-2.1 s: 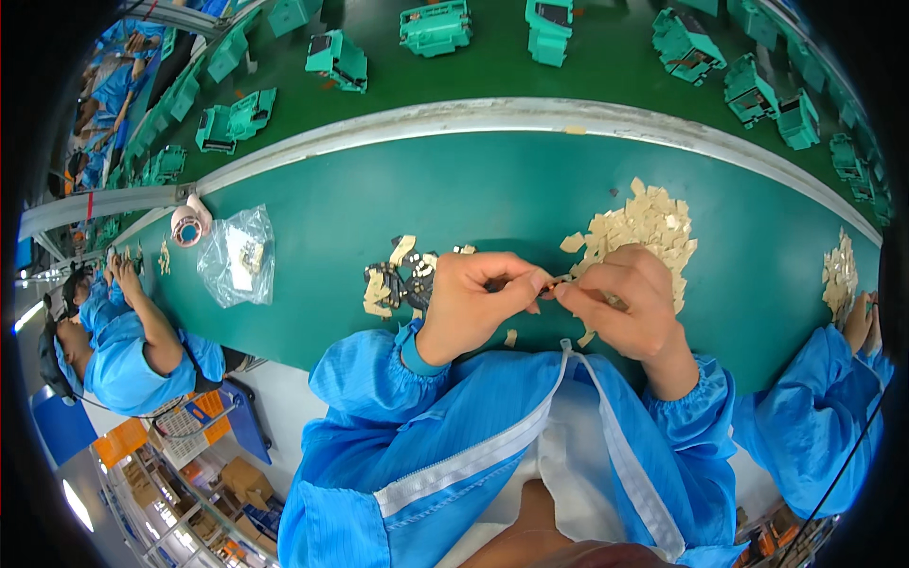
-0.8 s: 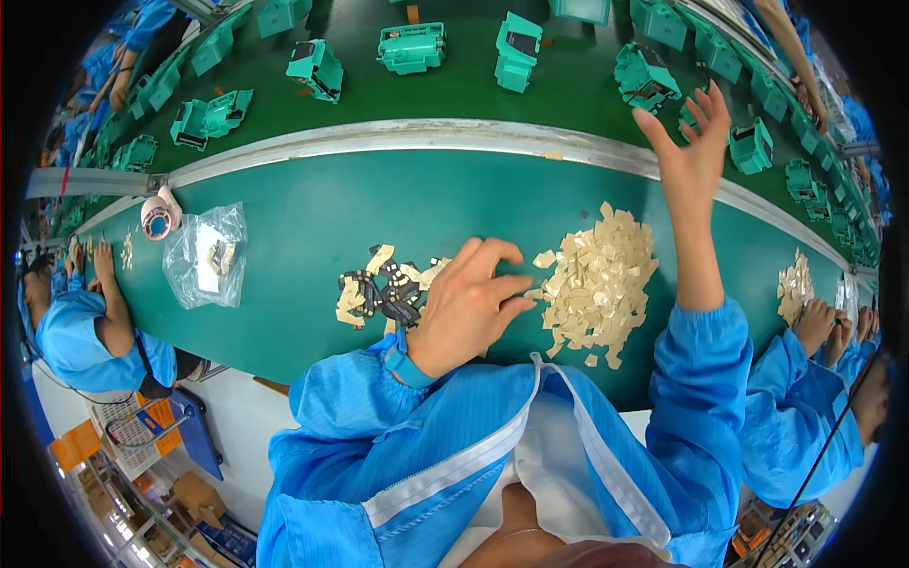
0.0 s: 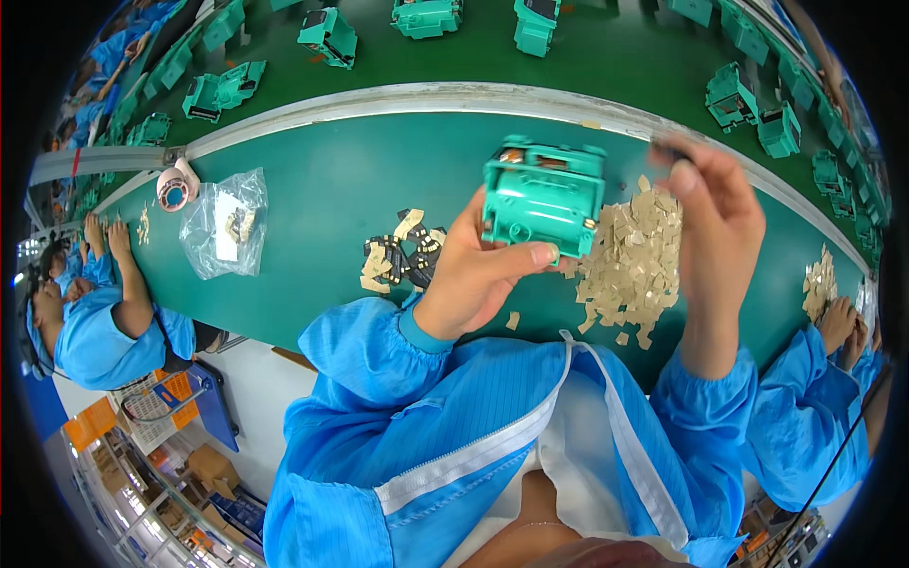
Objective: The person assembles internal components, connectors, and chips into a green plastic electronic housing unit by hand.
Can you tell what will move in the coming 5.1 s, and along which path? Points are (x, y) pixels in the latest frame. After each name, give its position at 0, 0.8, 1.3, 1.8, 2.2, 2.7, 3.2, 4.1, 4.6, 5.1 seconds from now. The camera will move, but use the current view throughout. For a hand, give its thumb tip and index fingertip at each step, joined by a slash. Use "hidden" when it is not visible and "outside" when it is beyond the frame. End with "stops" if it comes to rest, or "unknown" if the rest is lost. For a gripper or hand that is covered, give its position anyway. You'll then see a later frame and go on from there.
green plastic housing: (544, 199) (528, 196) (533, 198) (552, 201) (555, 207) (556, 207) (557, 208) (545, 202) (558, 201) (562, 37)
black flexible adhesive strip: (668, 152) (609, 225) (608, 227) (575, 242) (567, 239) (566, 238) (567, 237) (543, 239) (556, 239) hidden
left hand: (548, 242)/(550, 189) (557, 252)/(511, 190) (557, 254)/(512, 188) (516, 226)/(549, 209) (510, 226)/(544, 209) (508, 223)/(545, 211) (508, 224)/(546, 211) (499, 222)/(542, 206) (515, 228)/(549, 209) (547, 290)/(544, 239)
right hand: (660, 173)/(676, 138) (594, 233)/(610, 217) (591, 236)/(609, 217) (599, 229)/(594, 223) (590, 236)/(594, 228) (590, 238)/(594, 231) (589, 237)/(594, 229) (600, 220)/(593, 211) (594, 217)/(586, 231) (600, 41)/(583, 59)

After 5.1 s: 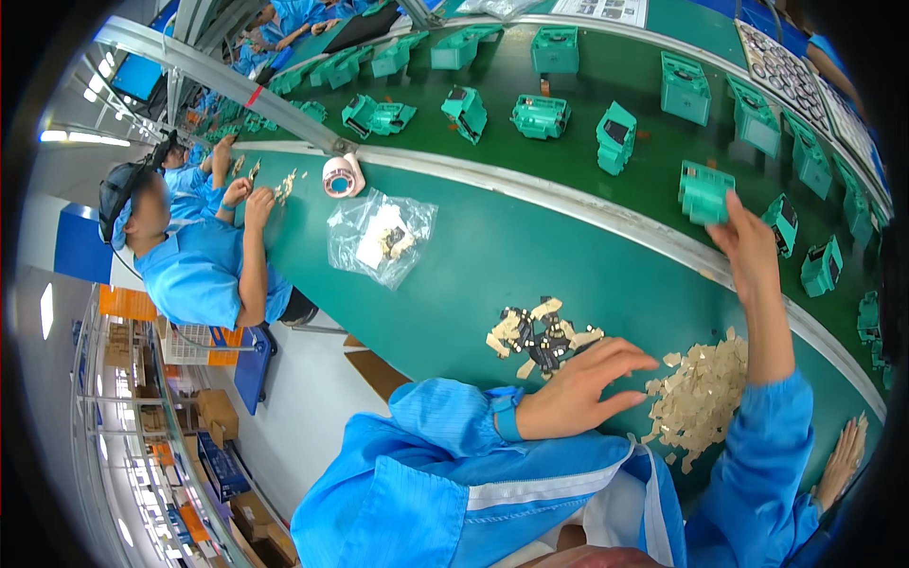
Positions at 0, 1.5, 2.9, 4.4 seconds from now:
green plastic housing: (706, 193) hidden hidden (671, 152)
left hand: (636, 389)/(647, 349) (612, 365)/(622, 359) (652, 374)/(664, 364) (654, 379)/(658, 375)
right hand: (731, 196)/(714, 207) (672, 405)/(677, 383) (672, 420)/(691, 407) (776, 324)/(817, 307)

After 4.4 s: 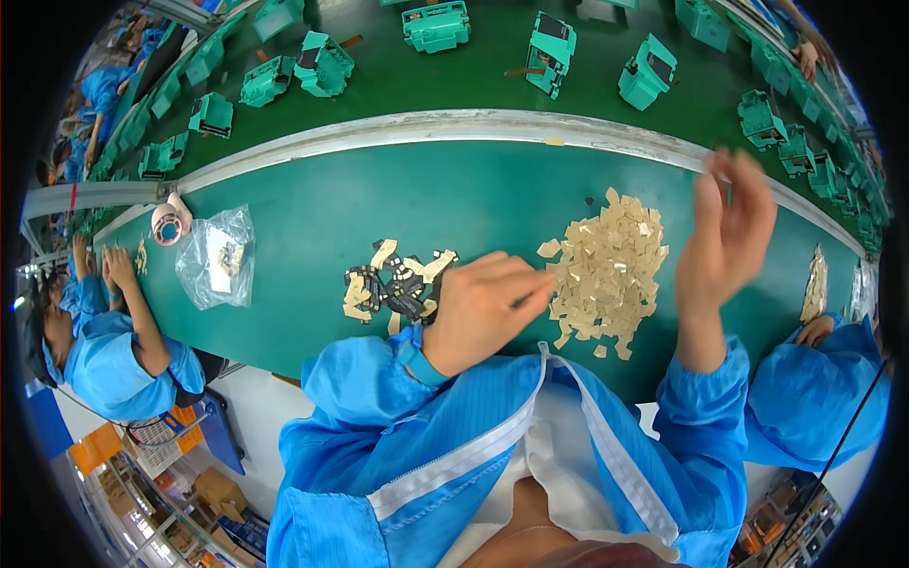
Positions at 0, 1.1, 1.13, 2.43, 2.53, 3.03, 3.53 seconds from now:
green plastic housing: (648, 71) (536, 240) (538, 243) (500, 238) stops
black flexible adhesive strip: hidden (636, 204) (633, 201) (594, 258) (588, 261) (582, 265) (574, 259)
left hand: (542, 289)/(546, 284) (459, 217)/(530, 227) (452, 212)/(529, 226) (518, 259)/(460, 181) (522, 260)/(463, 182) (531, 269)/(462, 182) (524, 271)/(460, 186)
right hand: (671, 183)/(722, 151) (620, 244)/(656, 168) (607, 262)/(655, 171) (578, 270)/(594, 252) (573, 272)/(589, 254) (568, 272)/(583, 255) (563, 268)/(576, 250)

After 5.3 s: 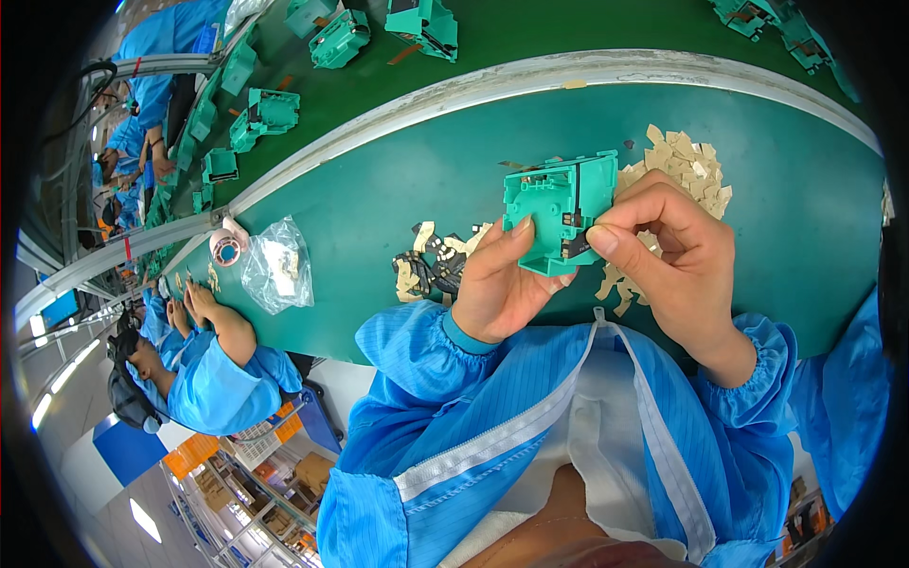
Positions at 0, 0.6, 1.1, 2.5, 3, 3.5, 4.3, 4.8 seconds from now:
green plastic housing: (560, 210) (543, 210) (558, 218) outside stops
black flexible adhesive strip: (577, 246) (566, 250) (576, 266) hidden hidden hidden hidden hidden
black flexible adhesive strip: hidden hidden hidden hidden hidden (418, 241) (487, 228) (566, 250)
left hand: (504, 215)/(553, 193) (486, 221)/(544, 178) (508, 227)/(559, 183) (407, 240)/(404, 233) (403, 237)/(397, 237) (399, 237)/(398, 230) (478, 247)/(467, 238) (529, 241)/(541, 217)
right hand: (598, 235)/(609, 233) (621, 212)/(636, 138) (597, 227)/(596, 255) (652, 122)/(644, 75) (603, 202)/(588, 166) (560, 253)/(544, 228) (562, 258)/(552, 237) (573, 255)/(577, 253)

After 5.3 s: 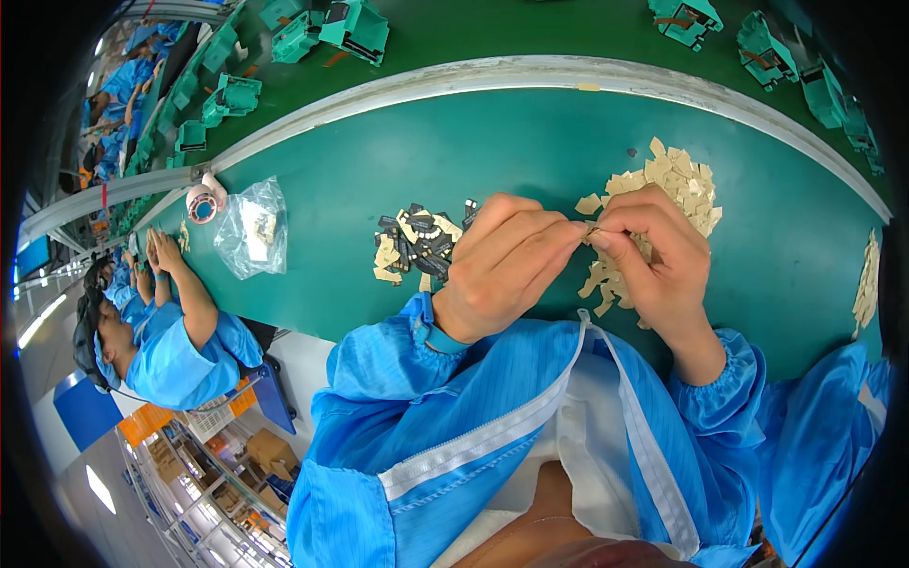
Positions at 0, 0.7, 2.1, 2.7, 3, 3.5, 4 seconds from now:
green plastic housing: (767, 54) (767, 54) (767, 54) (742, 36) (705, 138) (576, 173) (544, 164)
black flexible adhesive strip: (591, 231) (596, 222) (615, 252) (661, 106) (671, 35) (698, 163) (651, 203)
left hand: (568, 238)/(576, 224) (570, 226)/(577, 210) (601, 239)/(609, 237) (596, 251)/(612, 217) (587, 225)/(568, 142) (581, 223)/(559, 155) (590, 231)/(504, 122)
right hand: (600, 232)/(605, 223) (631, 261)/(642, 248) (640, 270)/(635, 246) (722, 25)/(790, 30) (731, 95)/(686, 43) (701, 183)/(696, 153) (658, 203)/(665, 189)

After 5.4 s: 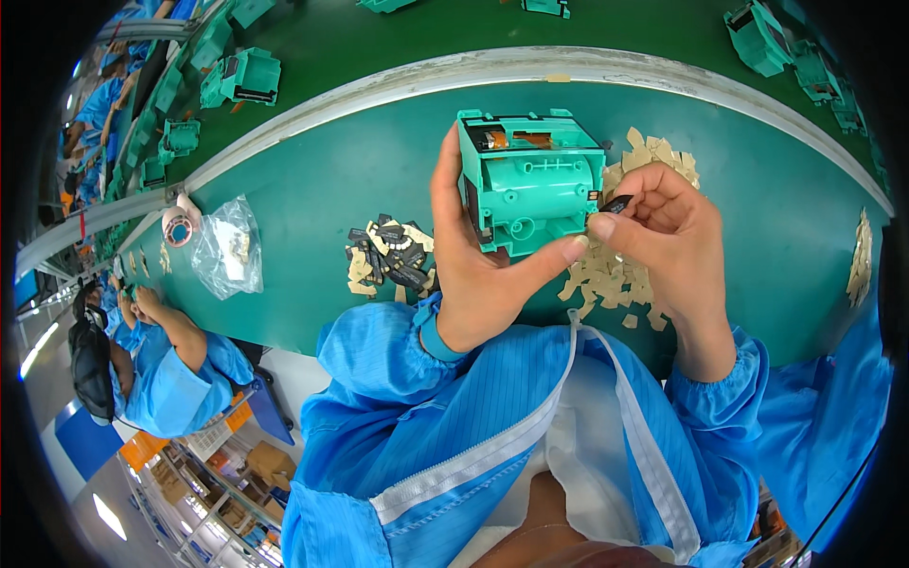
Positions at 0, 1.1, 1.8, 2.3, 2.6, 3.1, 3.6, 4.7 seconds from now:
green plastic housing: (530, 180) (567, 184) (568, 189) (553, 182) (569, 191) (569, 186) (573, 34) outside
black flexible adhesive strip: (615, 206) (578, 222) (571, 221) (559, 218) (566, 240) (574, 237) hidden hidden
left hand: (578, 244)/(467, 122) (524, 225)/(569, 196) (518, 227)/(565, 192) (509, 235)/(550, 189) (527, 241)/(566, 195) (534, 238)/(570, 188) (577, 309)/(552, 191) (448, 214)/(438, 204)
right hand: (599, 217)/(614, 196) (602, 221)/(606, 215) (597, 222)/(602, 216) (635, 193)/(634, 157) (599, 212)/(590, 228) (595, 215)/(591, 222) (620, 38)/(620, 25) (610, 159)/(593, 139)

